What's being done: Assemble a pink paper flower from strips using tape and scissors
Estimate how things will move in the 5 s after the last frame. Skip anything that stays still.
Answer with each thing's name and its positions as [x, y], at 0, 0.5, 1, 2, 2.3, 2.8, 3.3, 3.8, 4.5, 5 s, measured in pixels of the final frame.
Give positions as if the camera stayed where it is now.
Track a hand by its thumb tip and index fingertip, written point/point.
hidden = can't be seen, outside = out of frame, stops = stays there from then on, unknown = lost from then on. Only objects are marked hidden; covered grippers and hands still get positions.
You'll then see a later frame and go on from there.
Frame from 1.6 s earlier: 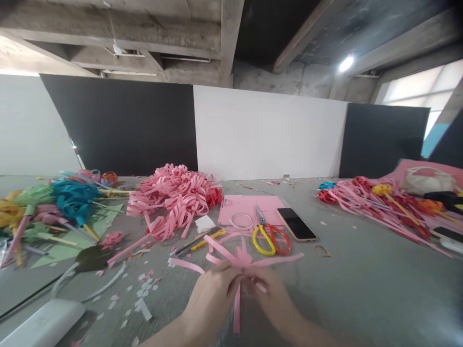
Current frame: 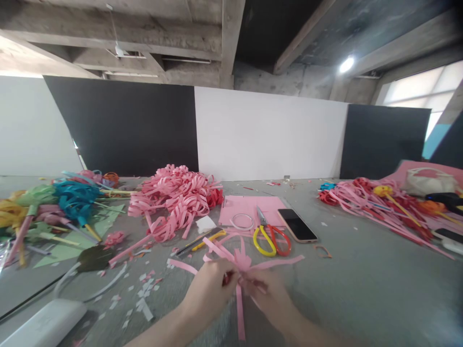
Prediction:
left hand: [229, 277]/[234, 291] [177, 272]/[187, 277] [176, 271]/[184, 277] [235, 265]/[236, 272] [236, 266]/[236, 271] [236, 266]/[235, 276] [238, 267]/[236, 277] [238, 267]/[235, 278] [239, 271]/[235, 281] [240, 272]/[232, 277]
right hand: [242, 280]/[236, 289] [242, 279]/[238, 284] [243, 278]/[239, 282] [246, 283]/[240, 286] [254, 273]/[256, 279] [313, 211]/[319, 214] [254, 282]/[249, 285] [251, 285]/[244, 284] [251, 284]/[243, 284] [250, 288]/[241, 288]

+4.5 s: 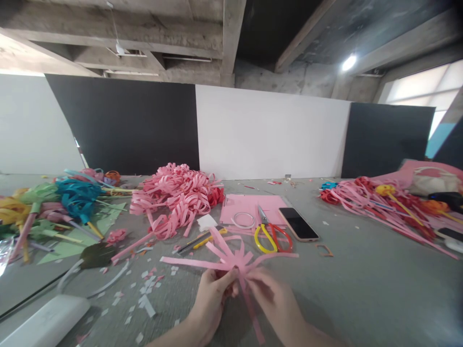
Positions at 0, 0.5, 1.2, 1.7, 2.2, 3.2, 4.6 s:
pink paper strip flower: [238, 267] [238, 270] [236, 269] [238, 268] [249, 276] [255, 281] [233, 257]
left hand: [240, 268]/[236, 278] [241, 270]/[233, 275] [240, 269]/[229, 277] [242, 270]/[230, 278] [255, 288]/[249, 289] [250, 300]/[255, 292] [232, 258]/[231, 259]
right hand: [252, 282]/[244, 282] [252, 286]/[243, 286] [252, 281]/[251, 285] [259, 280]/[256, 276] [281, 239]/[274, 242] [228, 227]/[229, 222] [253, 246]/[252, 250]

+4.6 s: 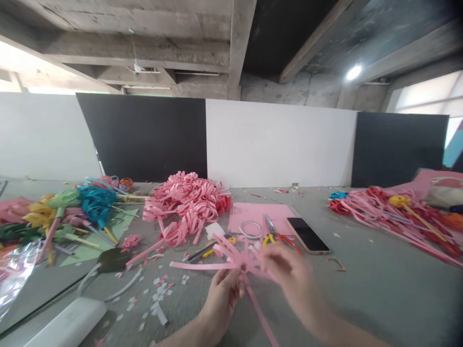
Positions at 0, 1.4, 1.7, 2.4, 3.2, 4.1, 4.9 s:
pink paper strip flower: [244, 267] [247, 266] [248, 268] [249, 269] [252, 268] [251, 272] [252, 272]
left hand: [242, 267]/[242, 269] [244, 267]/[243, 274] [244, 270]/[243, 276] [245, 271]/[241, 278] [251, 278]/[252, 279] [245, 281]/[254, 290] [242, 278]/[248, 292]
right hand: [264, 256]/[263, 260] outside [244, 295]/[240, 301] [245, 282]/[242, 288] [253, 273]/[247, 275] [251, 281]/[245, 283] [249, 284]/[246, 291]

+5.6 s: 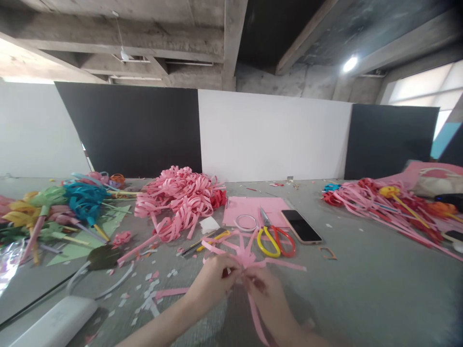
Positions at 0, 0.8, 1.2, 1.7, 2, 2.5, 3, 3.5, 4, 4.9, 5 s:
pink paper strip flower: [245, 265] [245, 265] [245, 265] [242, 262] [245, 255] [249, 252] [251, 249] [251, 252] [241, 257] stops
left hand: [236, 271]/[241, 284] [238, 271]/[237, 285] [238, 270]/[238, 284] [184, 252]/[191, 260] [181, 251]/[188, 259] [246, 283]/[239, 289] unknown
right hand: [244, 277]/[241, 282] [243, 276]/[239, 281] [242, 278]/[239, 283] [244, 271]/[241, 277] [247, 264]/[245, 273] [255, 258]/[254, 268] [255, 254]/[253, 264] [254, 257]/[252, 262] [242, 276]/[236, 280] [252, 270]/[254, 269] [252, 273]/[252, 274]

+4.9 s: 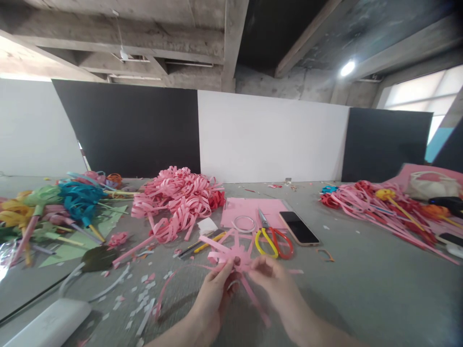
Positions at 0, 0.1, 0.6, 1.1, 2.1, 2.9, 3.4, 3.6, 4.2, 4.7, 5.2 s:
pink paper strip flower: [237, 260] [237, 260] [236, 260] [235, 260] [232, 260] [233, 255] [240, 259] [242, 259] [241, 270] [247, 282] [245, 280]
left hand: [235, 261]/[237, 261] [235, 261]/[237, 262] [234, 261]/[235, 262] [233, 261]/[235, 263] [234, 266]/[232, 270] [237, 271]/[235, 261] [236, 293]/[239, 269] [237, 296]/[241, 271] [244, 279]/[242, 276] [248, 280]/[249, 278] [249, 285]/[253, 275]
right hand: [250, 272]/[251, 271] [249, 275]/[249, 276] [246, 272]/[240, 266] [245, 273]/[239, 268] [243, 293]/[232, 276] [251, 291]/[244, 299] [252, 272]/[245, 265] [253, 276]/[244, 267] [255, 289]/[241, 282] [246, 225]/[246, 232] unknown

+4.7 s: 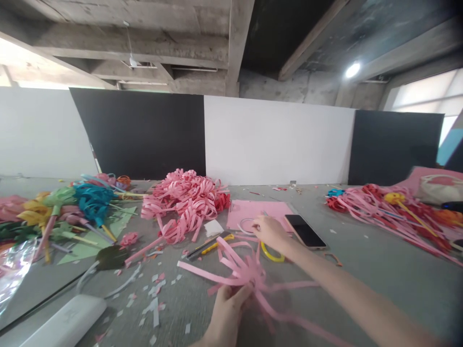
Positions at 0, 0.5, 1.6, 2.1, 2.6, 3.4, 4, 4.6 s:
pink paper strip flower: [255, 283] [253, 281] [253, 284] [247, 267] [249, 264] [248, 260] stops
left hand: [257, 282]/[258, 280] [257, 286]/[261, 277] [255, 285]/[260, 277] [251, 270]/[251, 267] [244, 267]/[243, 269] [242, 264]/[244, 266] [242, 263]/[242, 266] [244, 267]/[242, 269]

